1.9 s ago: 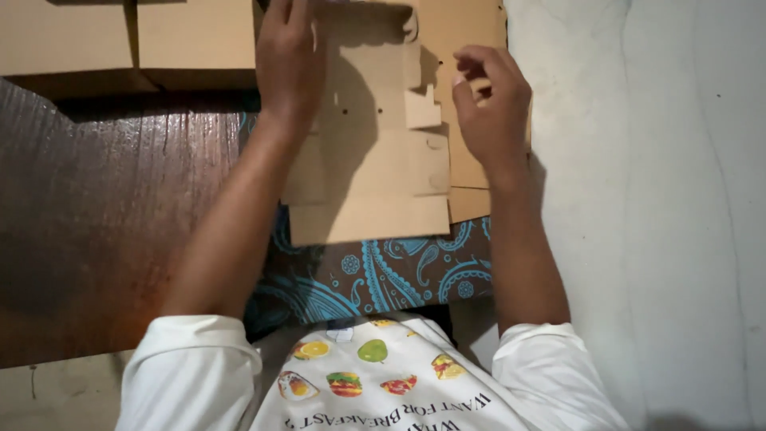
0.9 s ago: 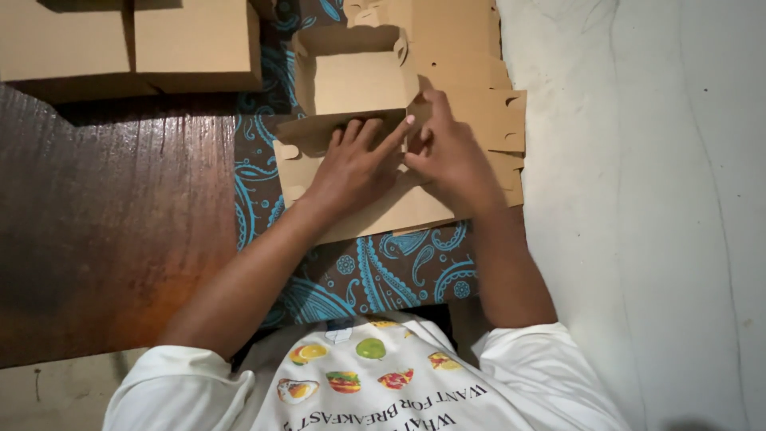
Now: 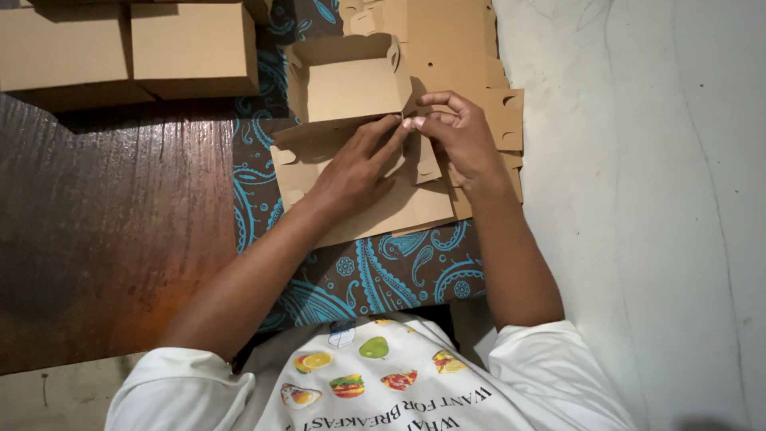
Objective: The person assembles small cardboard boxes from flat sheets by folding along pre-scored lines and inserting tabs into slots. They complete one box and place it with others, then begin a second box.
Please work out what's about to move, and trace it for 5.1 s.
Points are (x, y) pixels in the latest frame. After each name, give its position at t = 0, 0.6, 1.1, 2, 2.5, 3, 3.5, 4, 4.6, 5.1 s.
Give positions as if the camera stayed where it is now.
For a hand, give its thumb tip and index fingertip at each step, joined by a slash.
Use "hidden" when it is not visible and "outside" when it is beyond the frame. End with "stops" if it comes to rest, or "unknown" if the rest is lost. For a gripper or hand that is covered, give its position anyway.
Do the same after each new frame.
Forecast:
left hand: (389, 178)/(409, 125) (394, 185)/(410, 122) (397, 194)/(412, 123) (402, 181)/(409, 138) (398, 179)/(404, 133) (397, 182)/(411, 132) (305, 129)/(302, 87) (304, 126)/(298, 103) (304, 131)/(294, 118) (300, 125)/(293, 125)
right hand: (411, 125)/(415, 99) (406, 119)/(419, 98) (407, 119)/(418, 100) (423, 124)/(423, 109) (420, 122)/(421, 109) (410, 122)/(414, 111) (413, 134)/(419, 105) (407, 130)/(415, 91) (321, 185)/(318, 159) (330, 181)/(321, 124)

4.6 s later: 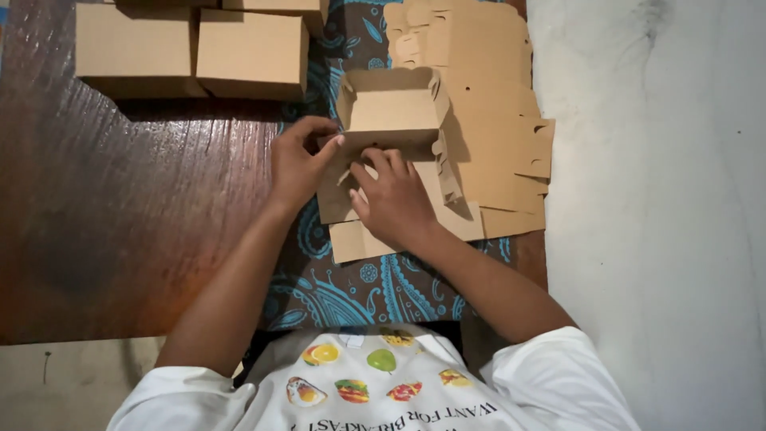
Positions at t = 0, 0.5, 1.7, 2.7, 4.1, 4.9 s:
brown cardboard clamshell box: (393, 156) (398, 147) (400, 150) (405, 144) (401, 148) (398, 149)
left hand: (345, 140)/(337, 127) (343, 134)/(337, 133) (342, 150)/(349, 142) (344, 139)/(332, 119) (350, 143)/(341, 126) (349, 145)/(346, 135)
right hand: (355, 193)/(355, 167) (363, 189)/(363, 135) (366, 188)/(361, 134) (359, 181)/(363, 140) (362, 172)/(356, 143) (362, 169)/(356, 145)

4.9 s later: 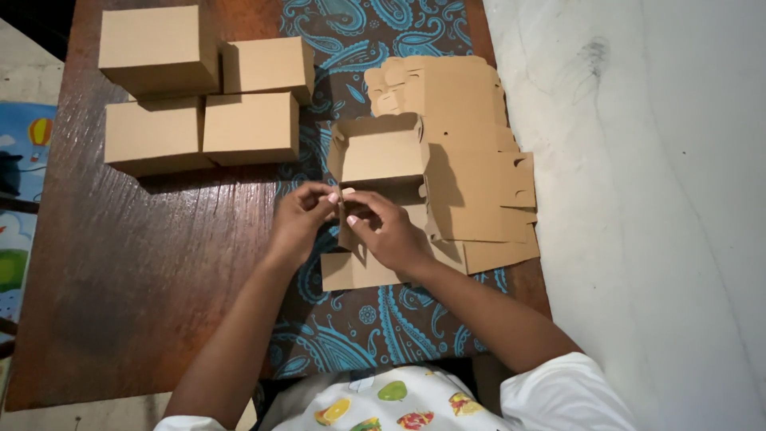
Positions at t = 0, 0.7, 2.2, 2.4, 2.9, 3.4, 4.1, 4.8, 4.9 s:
brown cardboard clamshell box: (383, 194) (384, 194) (393, 177) (389, 170) (382, 167) (377, 165) (382, 164) stops
left hand: (339, 195)/(336, 186) (349, 199)/(344, 205) (342, 216)/(341, 219) (346, 210)/(346, 213) (347, 216)/(348, 219) (348, 215)/(351, 216) (346, 216)/(346, 213) (347, 214)/(342, 221) (342, 208)/(339, 218)
right hand: (350, 216)/(343, 195) (352, 224)/(349, 188) (365, 229)/(358, 231) (357, 231)/(349, 222) (355, 216)/(349, 205) (354, 213)/(352, 205) (352, 216)/(349, 191) (349, 219)/(345, 210) (349, 225)/(341, 206)

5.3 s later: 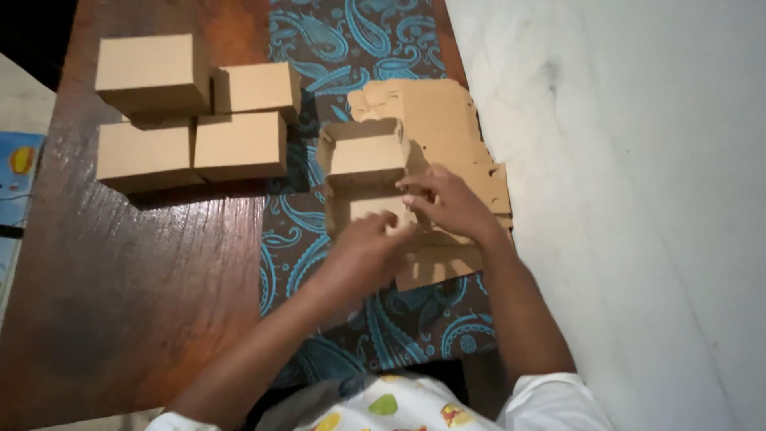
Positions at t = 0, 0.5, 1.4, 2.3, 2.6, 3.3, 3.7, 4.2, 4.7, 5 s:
left hand: (403, 258)/(412, 231) (418, 244)/(444, 231) (422, 265)/(423, 258) (417, 251)/(417, 244) (415, 233)/(412, 225) (405, 234)/(416, 216) (405, 236)/(415, 213) (411, 240)/(420, 211) (359, 185)/(344, 158) (335, 175)/(324, 165)
right hand: (406, 200)/(401, 185) (424, 202)/(412, 193) (421, 195)/(412, 187) (418, 197)/(406, 188) (423, 208)/(412, 180) (420, 217)/(420, 168) (414, 218)/(413, 178) (420, 214)/(418, 196) (409, 233)/(407, 205) (414, 192)/(423, 202)

